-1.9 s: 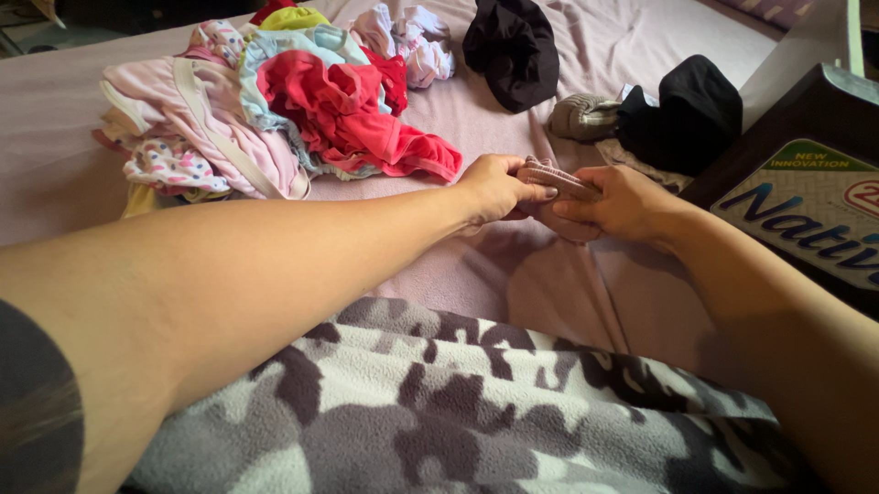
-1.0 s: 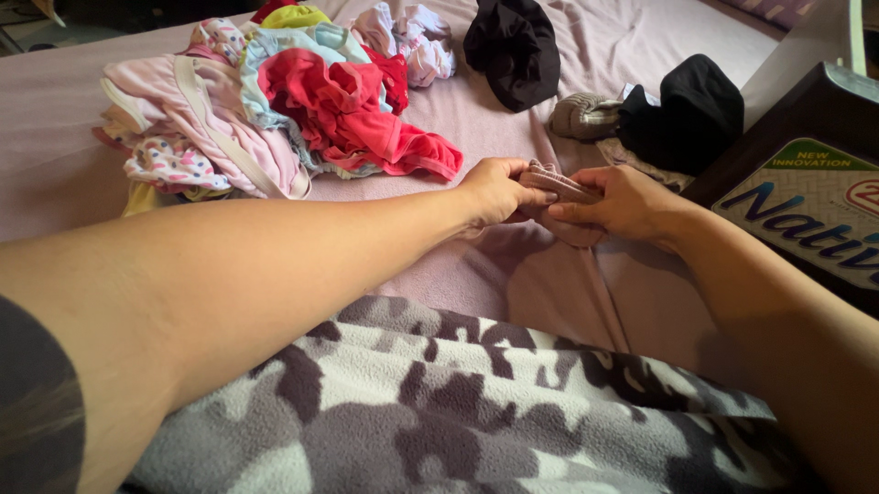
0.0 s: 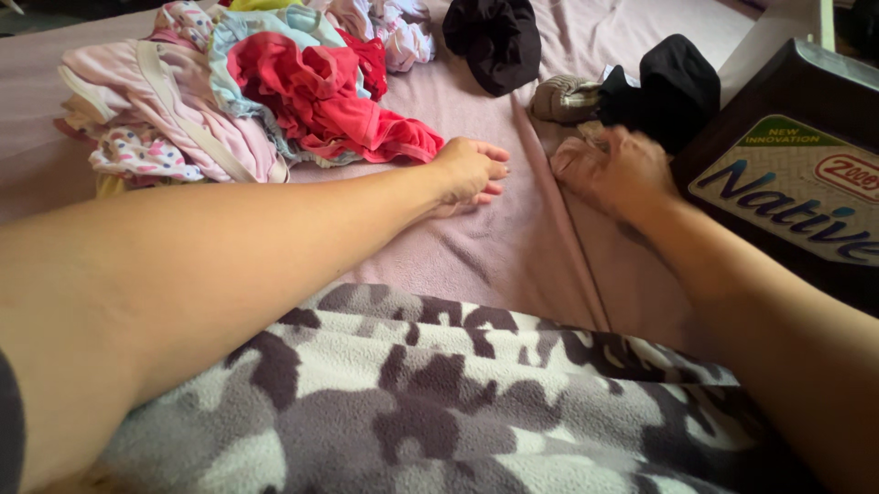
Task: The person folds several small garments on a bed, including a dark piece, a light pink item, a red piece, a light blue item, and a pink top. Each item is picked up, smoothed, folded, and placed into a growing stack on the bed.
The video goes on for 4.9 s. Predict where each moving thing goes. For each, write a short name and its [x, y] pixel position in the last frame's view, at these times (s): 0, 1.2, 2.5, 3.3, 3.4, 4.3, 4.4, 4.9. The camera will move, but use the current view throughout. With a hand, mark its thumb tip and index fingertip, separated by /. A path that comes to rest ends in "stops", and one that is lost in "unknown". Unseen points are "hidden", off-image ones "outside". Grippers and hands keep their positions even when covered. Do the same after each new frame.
dusty pink underwear: [577, 165] [613, 202] stops
coral red underwear: [319, 103] [381, 95] [500, 152] [490, 99] [499, 111] [513, 103] [495, 127] [476, 158]
left hand: [507, 169]/[509, 158] [398, 35]/[408, 48] [404, 92]/[405, 83] [391, 12]/[390, 47] [399, 12]/[397, 44] [433, 139]/[432, 130] [388, 127]/[386, 112] [345, 188]/[340, 157]
right hand: [580, 166]/[597, 142] [444, 128]/[448, 121] [622, 113]/[610, 93] [699, 29]/[704, 16] [657, 28]/[663, 14] [660, 31]/[654, 22] [667, 43]/[658, 34] [631, 147]/[612, 140]

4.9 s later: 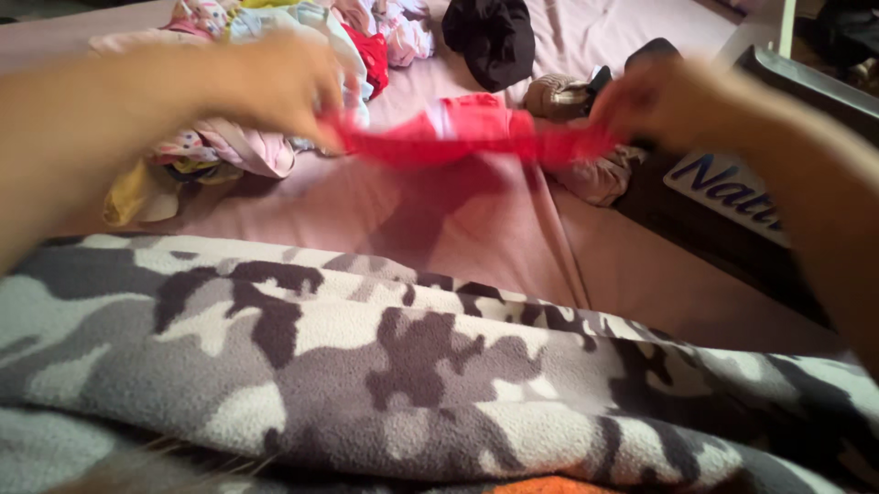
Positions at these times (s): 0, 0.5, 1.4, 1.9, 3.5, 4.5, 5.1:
coral red underwear: [467, 134] [464, 174] [459, 170] [463, 195] [460, 43] [454, 183] [457, 173]
left hand: [342, 159]/[338, 130] [335, 243]/[346, 210] [339, 197]/[360, 199] [322, 251]/[350, 227] [307, 138]/[306, 106] [356, 219]/[377, 168] [333, 165]/[361, 163]
right hand: [614, 128]/[597, 121] [588, 255]/[577, 229] [592, 232]/[566, 229] [593, 287]/[592, 269] [670, 118]/[654, 114] [530, 247]/[516, 189] [572, 184]/[559, 182]

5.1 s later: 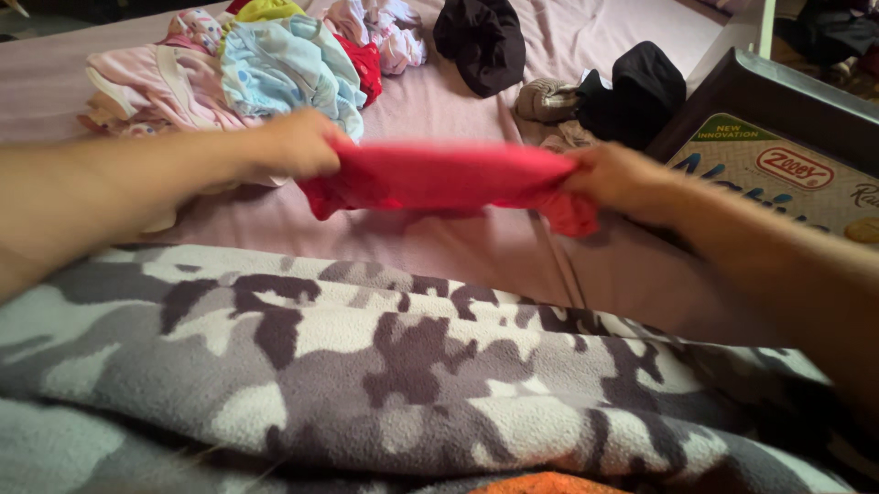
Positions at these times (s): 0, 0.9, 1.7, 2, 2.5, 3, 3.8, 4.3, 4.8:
coral red underwear: [450, 178] [457, 215] [436, 223] [445, 222] [458, 225] [460, 229] [454, 225] [457, 216] [460, 218]
left hand: [327, 174]/[355, 171] [348, 172]/[342, 199] [374, 190]/[371, 190] [423, 160]/[420, 159] [448, 154]/[462, 180] [425, 200]/[461, 204] [416, 205]/[461, 213] [415, 206]/[460, 212] [443, 231]/[449, 222]
right hand: [564, 187]/[551, 184] [549, 176]/[545, 180] [437, 166]/[439, 185] [450, 165]/[436, 188] [499, 178]/[491, 160] [495, 213]/[474, 193] [474, 292]/[442, 257] [455, 250]/[461, 246] [459, 232]/[471, 230]

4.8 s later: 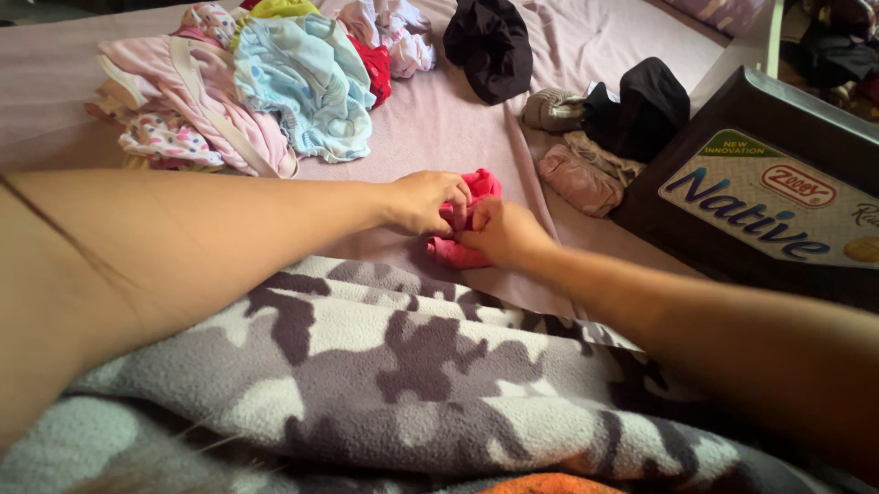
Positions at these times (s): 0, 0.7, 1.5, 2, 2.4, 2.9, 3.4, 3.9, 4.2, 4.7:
coral red underwear: [464, 222] [468, 203] [476, 187] [464, 202] [485, 204] [483, 206] [516, 147] [537, 151] [528, 172] [548, 179]
left hand: [446, 234]/[453, 226] [457, 229]/[458, 208] [467, 215]/[457, 199] [459, 198]/[449, 180] [467, 193]/[470, 192] [466, 217]/[458, 199] [517, 116]/[534, 133] [515, 132]/[531, 134] [523, 140]/[551, 156] [549, 114]/[551, 160]
right hand: [463, 236]/[475, 234] [466, 233]/[462, 212] [485, 216]/[472, 200] [489, 192]/[519, 188] [487, 206]/[484, 215] [487, 211]/[481, 216] [570, 116]/[551, 115] [556, 122]/[540, 119] [535, 145]/[522, 147] [564, 113]/[563, 135]

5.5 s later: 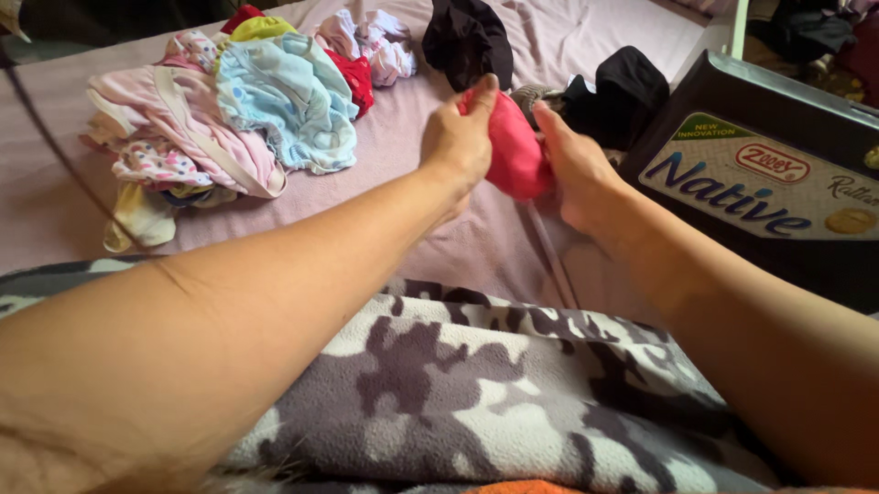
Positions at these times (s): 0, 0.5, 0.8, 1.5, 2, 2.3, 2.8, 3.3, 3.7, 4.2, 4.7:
coral red underwear: [511, 145] [517, 143] [517, 146] [508, 149] [525, 157] [562, 175] [551, 192] [534, 221] stops
light blue underwear: [286, 100] [286, 100] [286, 100] [286, 100] [286, 100] [286, 100] [286, 100] [278, 101] [425, 168] [418, 157] [432, 125]
left hand: [492, 80]/[498, 107] [531, 122]/[519, 140] [527, 118]/[514, 125] [522, 121]/[510, 136] [520, 121]/[508, 149] [532, 166]/[538, 158] [493, 189]/[492, 184] [280, 161]/[278, 145] [452, 98]/[454, 90] [410, 49]/[422, 26] [331, 23]/[337, 28]
right hand: [547, 110]/[519, 147] [549, 109]/[530, 130] [561, 106]/[533, 134] [542, 111]/[521, 140] [542, 136]/[529, 160] [564, 178]/[579, 166] [559, 197]/[564, 178] [485, 216]/[488, 192] [456, 137]/[466, 106] [462, 131]/[464, 139] [524, 99]/[535, 81]

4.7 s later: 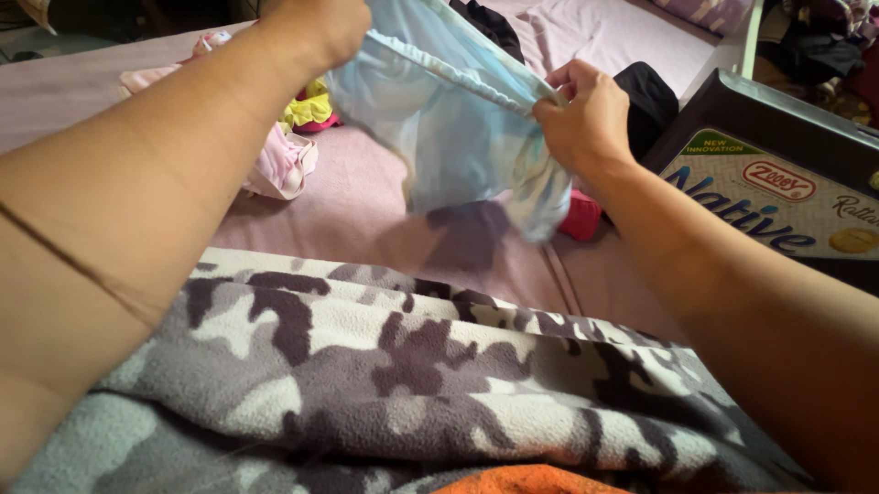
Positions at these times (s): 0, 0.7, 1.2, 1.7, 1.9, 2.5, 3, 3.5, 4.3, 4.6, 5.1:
light blue underwear: [453, 123] [432, 129] [428, 153] [429, 70] [407, 215] [417, 191] [420, 197] [420, 193] [413, 237] [396, 232] [428, 232]
left hand: [354, 22]/[359, 28] [293, 36]/[289, 38] [301, 72]/[295, 78] [251, 117]/[259, 91] [258, 248]/[259, 233] [311, 154]/[302, 133] [330, 257]/[374, 198] [334, 209]/[364, 199] [332, 196]/[325, 215] [331, 202]/[331, 206] [435, 170]/[439, 177]
right hand: [540, 103]/[551, 86] [583, 93]/[564, 84] [561, 159]/[536, 145] [586, 128]/[565, 107] [537, 265]/[516, 259] [542, 183]/[549, 146] [489, 265]/[474, 211] [514, 230]/[490, 206] [513, 176]/[512, 173] [448, 178]/[443, 182] [452, 185]/[427, 197]

